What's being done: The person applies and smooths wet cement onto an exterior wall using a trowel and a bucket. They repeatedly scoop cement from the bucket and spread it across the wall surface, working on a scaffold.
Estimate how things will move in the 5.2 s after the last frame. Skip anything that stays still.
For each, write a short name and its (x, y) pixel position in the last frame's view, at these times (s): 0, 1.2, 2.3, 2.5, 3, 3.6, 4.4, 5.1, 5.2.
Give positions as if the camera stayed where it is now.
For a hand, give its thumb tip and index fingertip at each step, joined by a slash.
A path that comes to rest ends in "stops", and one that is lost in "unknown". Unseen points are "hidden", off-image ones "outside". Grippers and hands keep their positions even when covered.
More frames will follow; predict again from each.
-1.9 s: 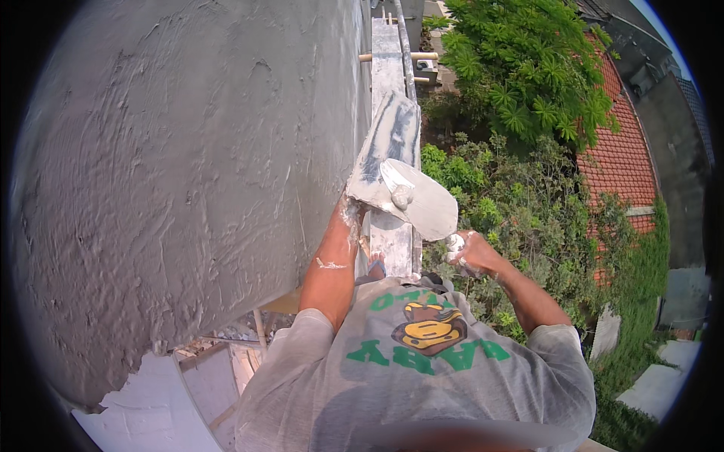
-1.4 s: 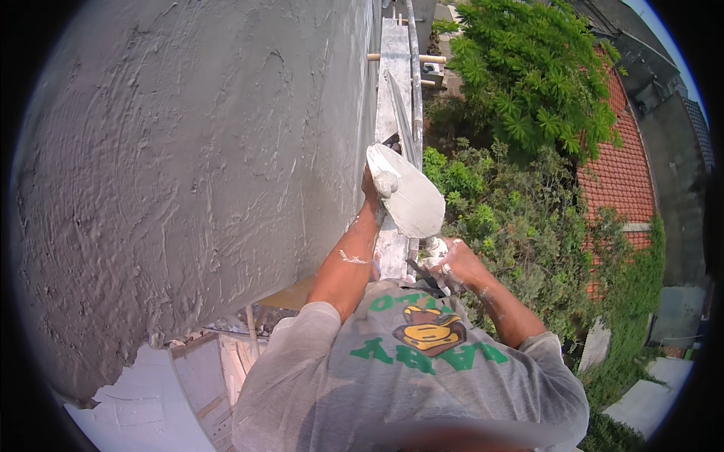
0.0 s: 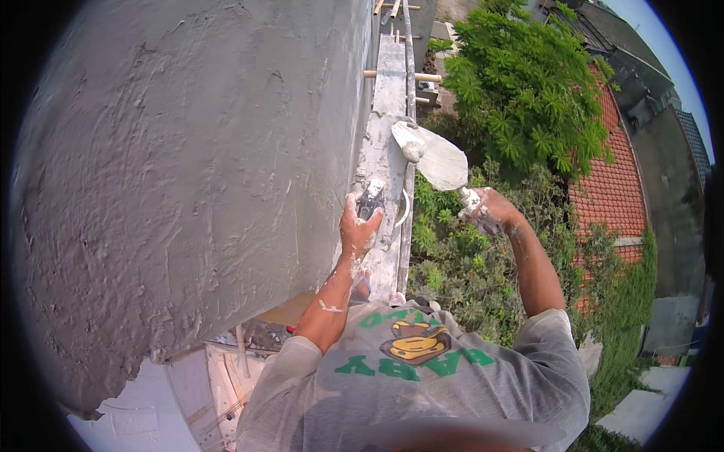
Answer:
rounded masonry trowel: (439, 163) (395, 47) (190, 104) (142, 60) outside (264, 34) (450, 174) (474, 191) (470, 193)
rectangular plastering float: (378, 181) (395, 213) (386, 238) (386, 225) (401, 223) (388, 231) (399, 207) (391, 202) (394, 203)
left hand: (378, 210)/(363, 196) (390, 221)/(377, 207) (388, 233)/(374, 218) (388, 233)/(377, 219) (387, 231)/(385, 224) (381, 231)/(380, 227) (388, 220)/(386, 217) (394, 230)/(377, 214) (393, 231)/(380, 214)
right hand: (462, 214)/(466, 205) (412, 177)/(424, 133) (291, 218)/(307, 176) (248, 119)/(270, 75) (319, 1)/(341, 2) (317, 127)/(332, 73) (459, 219)/(470, 208) (478, 236)/(485, 226) (479, 236)/(486, 228)

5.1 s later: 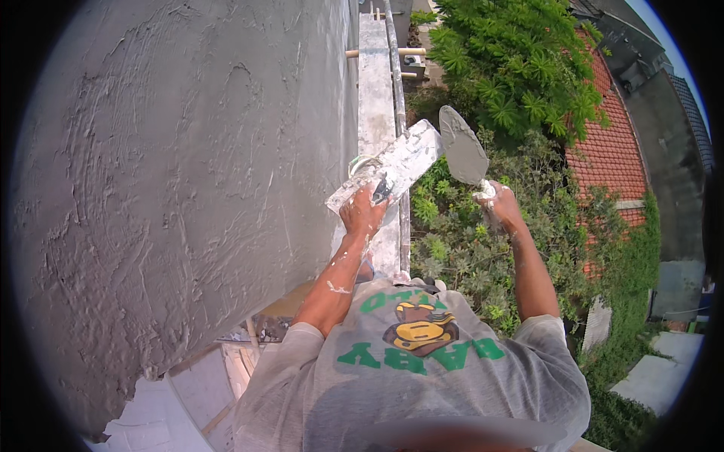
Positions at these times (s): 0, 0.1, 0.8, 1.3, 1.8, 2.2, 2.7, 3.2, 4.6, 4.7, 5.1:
rounded masonry trowel: (466, 155) (462, 157) (452, 188) (454, 200) (464, 182) (460, 172) (468, 182) (330, 7) (167, 205) (210, 266) (151, 217)
rectangular plastering float: (386, 173) (389, 173) (415, 189) (415, 199) (417, 209) (417, 211) (415, 208) (402, 184) (369, 218) (371, 171) (366, 174)
left hand: (391, 200)/(373, 186) (390, 200)/(376, 185) (402, 205)/(403, 189) (395, 204)/(407, 194) (396, 207)/(411, 200) (401, 211)/(416, 207) (388, 210)/(404, 195) (390, 204)/(381, 188) (373, 207)/(364, 197) stops
right hand: (474, 198)/(481, 189) (475, 199)/(482, 191) (479, 221)/(480, 204) (486, 228)/(486, 211) (494, 218)/(496, 209) (504, 189)/(508, 187) (506, 202)/(505, 198) (360, 128)/(356, 72) (273, 207)/(255, 189) (293, 228)/(275, 217) (263, 222)/(242, 203)

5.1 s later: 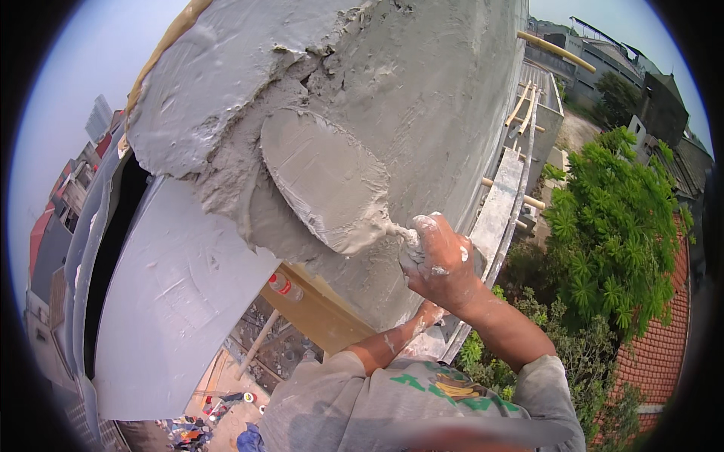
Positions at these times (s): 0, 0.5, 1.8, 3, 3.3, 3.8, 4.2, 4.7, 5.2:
rounded masonry trowel: (335, 190) (426, 249) (547, 275) (538, 300) (530, 299) (474, 331) (516, 319) (511, 294) (466, 305)
rectangular plastering float: (460, 282) (453, 283) (460, 268) (462, 280) (457, 282) (443, 290) (440, 279) (455, 280) (434, 272)
left hand: (452, 309)/(450, 298) (444, 306)/(443, 292) (450, 273)/(473, 282) (453, 277)/(465, 272) (448, 270)/(462, 268) (438, 274)/(455, 280) (435, 280)/(450, 292) (449, 286)/(468, 299) (428, 274)/(447, 284)
right hand: (406, 255)/(412, 230) (452, 306)/(459, 279) (525, 333)/(533, 318) (538, 348)/(546, 332) (536, 342)/(542, 330) (484, 373)/(487, 356) (495, 365)/(506, 346) (479, 333)/(497, 321) (463, 349)/(476, 328)

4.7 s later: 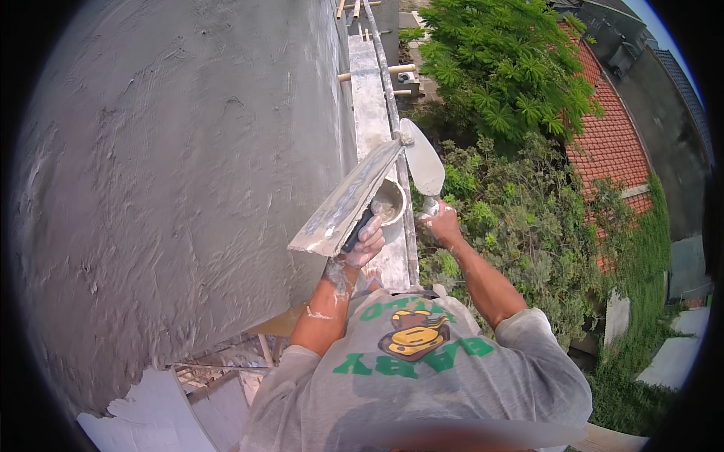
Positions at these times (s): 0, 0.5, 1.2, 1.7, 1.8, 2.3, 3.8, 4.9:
rounded masonry trowel: (425, 167) (384, 209) outside outside (107, 30) outside (454, 171) (414, 232)
rectangular plastering float: (348, 200) (327, 203) (353, 212) (364, 210) (367, 209) (365, 209) (335, 191) (346, 197)
left hand: (348, 210)/(376, 209) (323, 208)/(348, 206) (344, 215)/(366, 218) (350, 212)/(372, 210) (357, 209)/(378, 208) (354, 210)/(373, 210) (310, 194)/(329, 185) (323, 208)/(340, 200)
right hand: (419, 222)/(429, 200) (412, 251)/(411, 223) (273, 26)/outside (222, 51)/(222, 12) (227, 76)/(222, 37) (233, 8)/outside (483, 230)/(481, 197) (464, 268)/(448, 251)

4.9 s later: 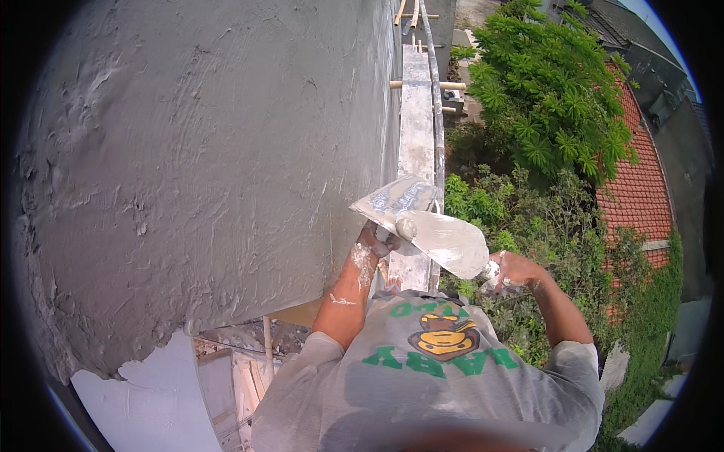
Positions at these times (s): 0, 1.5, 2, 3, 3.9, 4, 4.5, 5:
rounded masonry trowel: (452, 246) outside outside (469, 246) (464, 242) (455, 251) outside outside
rectangular plastering float: (394, 201) (410, 211) (401, 213) (394, 207) (393, 218) (391, 214) (399, 209) (398, 211)
left hand: (370, 207)/(387, 202) (402, 217)/(411, 202) (390, 217)/(402, 206) (383, 202)/(401, 191) (372, 206)/(389, 194) (375, 205)/(391, 193) (393, 207)/(406, 202) (396, 206)/(408, 202)
right hand: (492, 289)/(480, 271) (344, 19)/outside (319, 43)/(335, 4) (510, 277)/(515, 256) (498, 286)/(490, 267) (492, 294)/(482, 274) (454, 100)/(454, 56) outside

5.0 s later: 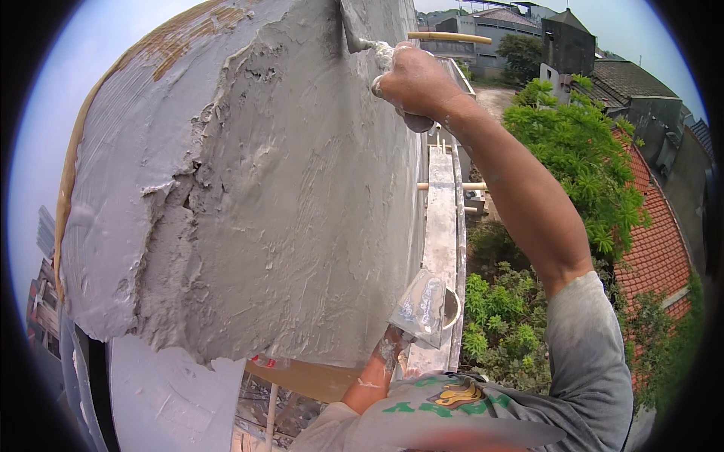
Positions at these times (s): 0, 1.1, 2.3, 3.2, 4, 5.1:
rounded masonry trowel: (355, 32) (480, 384) (433, 359) (431, 361) (431, 361) hidden
rectangular plastering float: (420, 306) (421, 356) (401, 393) (409, 374) (479, 392) (506, 311)
white cement bucket: (442, 307) (442, 307) (442, 307) (442, 307) (442, 307) (465, 290)
left hand: (418, 302)/(429, 298) (416, 360)/(414, 358) (393, 393)/(395, 394) (412, 374)/(406, 374) (411, 332)/(406, 337) (459, 270)/(458, 258)
right hand: (385, 89)/(398, 77) (487, 417)/(491, 417) (426, 386)/(434, 386) (438, 394)/(438, 397) (481, 397)/(481, 398) (524, 313)/(529, 308)

